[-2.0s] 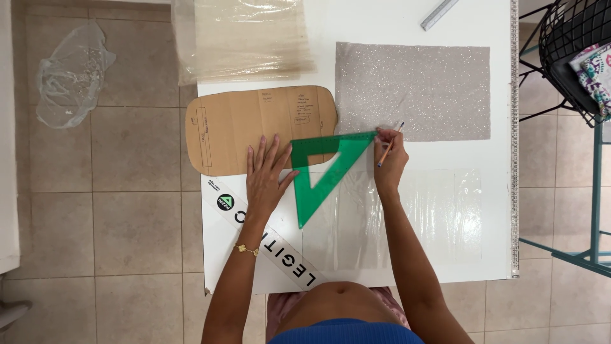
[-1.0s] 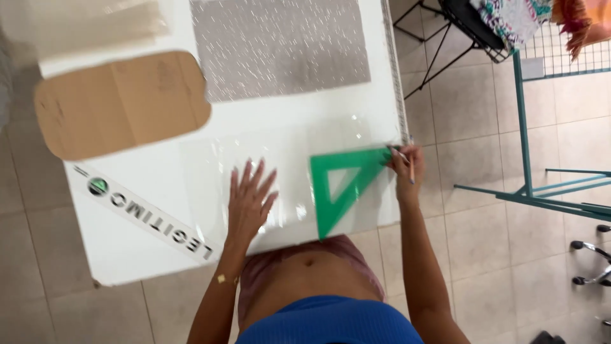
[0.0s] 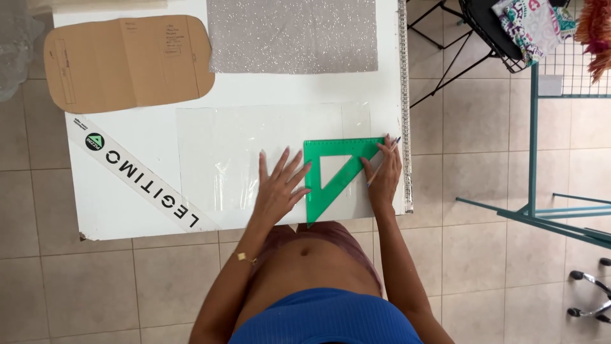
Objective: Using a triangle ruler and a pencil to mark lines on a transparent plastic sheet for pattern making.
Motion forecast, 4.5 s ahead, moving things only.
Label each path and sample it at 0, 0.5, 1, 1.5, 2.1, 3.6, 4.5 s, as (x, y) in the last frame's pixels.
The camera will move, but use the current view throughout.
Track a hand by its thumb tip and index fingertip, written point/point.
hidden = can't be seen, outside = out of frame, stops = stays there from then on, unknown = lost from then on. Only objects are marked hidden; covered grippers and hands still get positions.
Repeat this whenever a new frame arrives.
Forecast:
green triangle ruler: (333, 168) (334, 168) (331, 169) (331, 170) (332, 170) (330, 168) (331, 137)
orange pencil with blue end: (384, 161) (385, 161) (382, 162) (383, 161) (384, 162) (324, 130) (355, 133)
right hand: (360, 157)/(377, 145) (361, 157)/(378, 143) (357, 159)/(375, 144) (357, 159)/(376, 145) (358, 159)/(377, 145) (306, 129)/(310, 138) (333, 130)/(357, 100)

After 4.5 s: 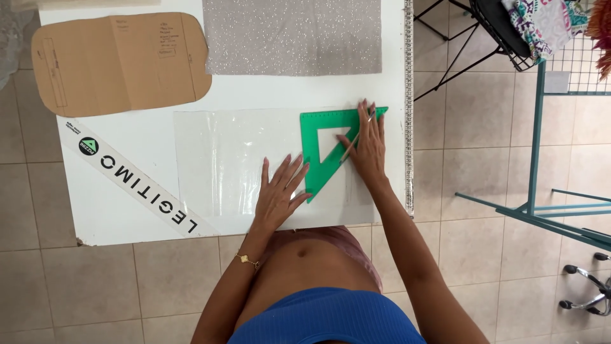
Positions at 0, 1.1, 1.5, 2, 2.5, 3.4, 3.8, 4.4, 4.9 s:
green triangle ruler: (332, 141) (331, 140) (331, 140) (329, 142) (328, 141) (334, 168) (334, 213) (333, 227) (333, 227)
orange pencil with blue end: (357, 138) (356, 136) (361, 141) (328, 95) (325, 97) (363, 170) (367, 207) (364, 227) (363, 228)
left hand: (313, 192)/(311, 165) (311, 163)/(309, 136) (311, 163)/(308, 136) (311, 164)/(307, 137) (311, 163)/(308, 136) (301, 155)/(305, 131) (301, 154)/(307, 134) (310, 229)/(312, 209) (314, 234)/(314, 213)
right hand: (334, 135)/(359, 103) (332, 136)/(359, 105) (358, 123)/(370, 102) (305, 96)/(304, 109) (305, 98)/(302, 108) (344, 169)/(356, 141) (342, 214)/(354, 188) (343, 225)/(356, 200) (343, 225)/(356, 202)

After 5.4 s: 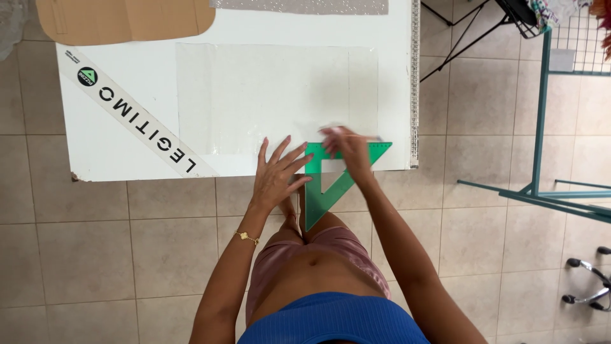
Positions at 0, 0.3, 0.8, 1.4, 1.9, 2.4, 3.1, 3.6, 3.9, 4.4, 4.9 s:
green triangle ruler: (335, 172) (334, 172) (332, 171) (334, 173) (275, 97) (276, 95) (279, 93) stops
orange pencil with blue end: (353, 136) (334, 126) (329, 130) (349, 113) (374, 97) (331, 49) (328, 53) (327, 55) (324, 59) stops
left hand: (314, 177)/(314, 155) (314, 178)/(312, 157) (313, 176)/(312, 155) (315, 188)/(341, 183) (264, 126)/(286, 102) (296, 108)/(299, 83) (302, 106)/(303, 83) stops
right hand: (336, 129)/(324, 130) (310, 126)/(312, 136) (309, 130)/(311, 138) (330, 111)/(324, 120) (369, 80)/(360, 67) (319, 39)/(316, 53) (318, 42)/(312, 50) (316, 43)/(311, 51) (312, 45)/(311, 55) stops

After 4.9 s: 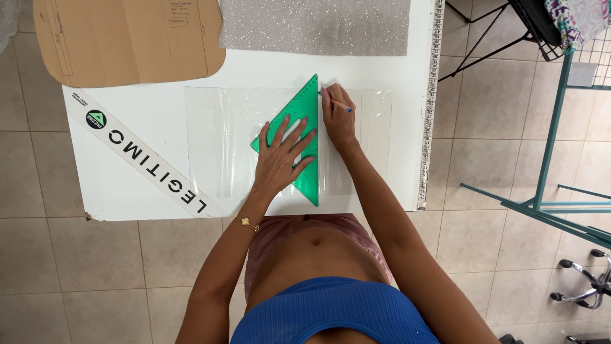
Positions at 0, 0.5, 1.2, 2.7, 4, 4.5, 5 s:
green triangle ruler: (295, 141) (296, 142) (296, 142) (297, 141) (296, 142) (311, 165) (313, 164)
orange pencil with blue end: (336, 101) (345, 97) (342, 110) (339, 195) (360, 116) (324, 181) (336, 162)
left hand: (317, 156)/(318, 131) (315, 155)/(318, 132) (315, 155)/(318, 132) (317, 153)/(319, 130) (316, 153)/(318, 131) (279, 142)/(271, 115) (251, 145)/(247, 120)
right hand: (324, 89)/(324, 99) (334, 86)/(329, 95) (330, 100)/(327, 109) (325, 182)/(328, 191) (356, 101)/(340, 97) (308, 186)/(310, 159) (322, 160)/(326, 134)

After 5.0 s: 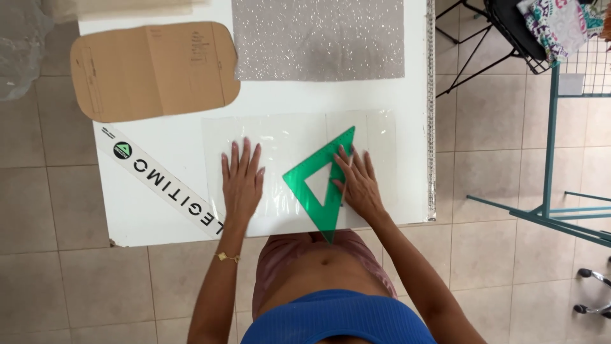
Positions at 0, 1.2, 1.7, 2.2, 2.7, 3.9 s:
green triangle ruler: (323, 183) (330, 178) (330, 178) (330, 178) (296, 177) (250, 172)
orange pencil with blue end: (345, 180) (376, 167) (377, 169) (388, 183) (381, 187) (414, 222)
left hand: (264, 167)/(260, 145) (260, 167)/(254, 145) (261, 166)/(256, 145) (279, 174)/(275, 156) (309, 221)/(319, 200) (245, 194)/(236, 172)
right hand: (331, 179)/(333, 154) (362, 163)/(375, 145) (365, 162)/(377, 145) (378, 174)/(389, 158) (371, 181)/(380, 164) (411, 212)/(410, 198)

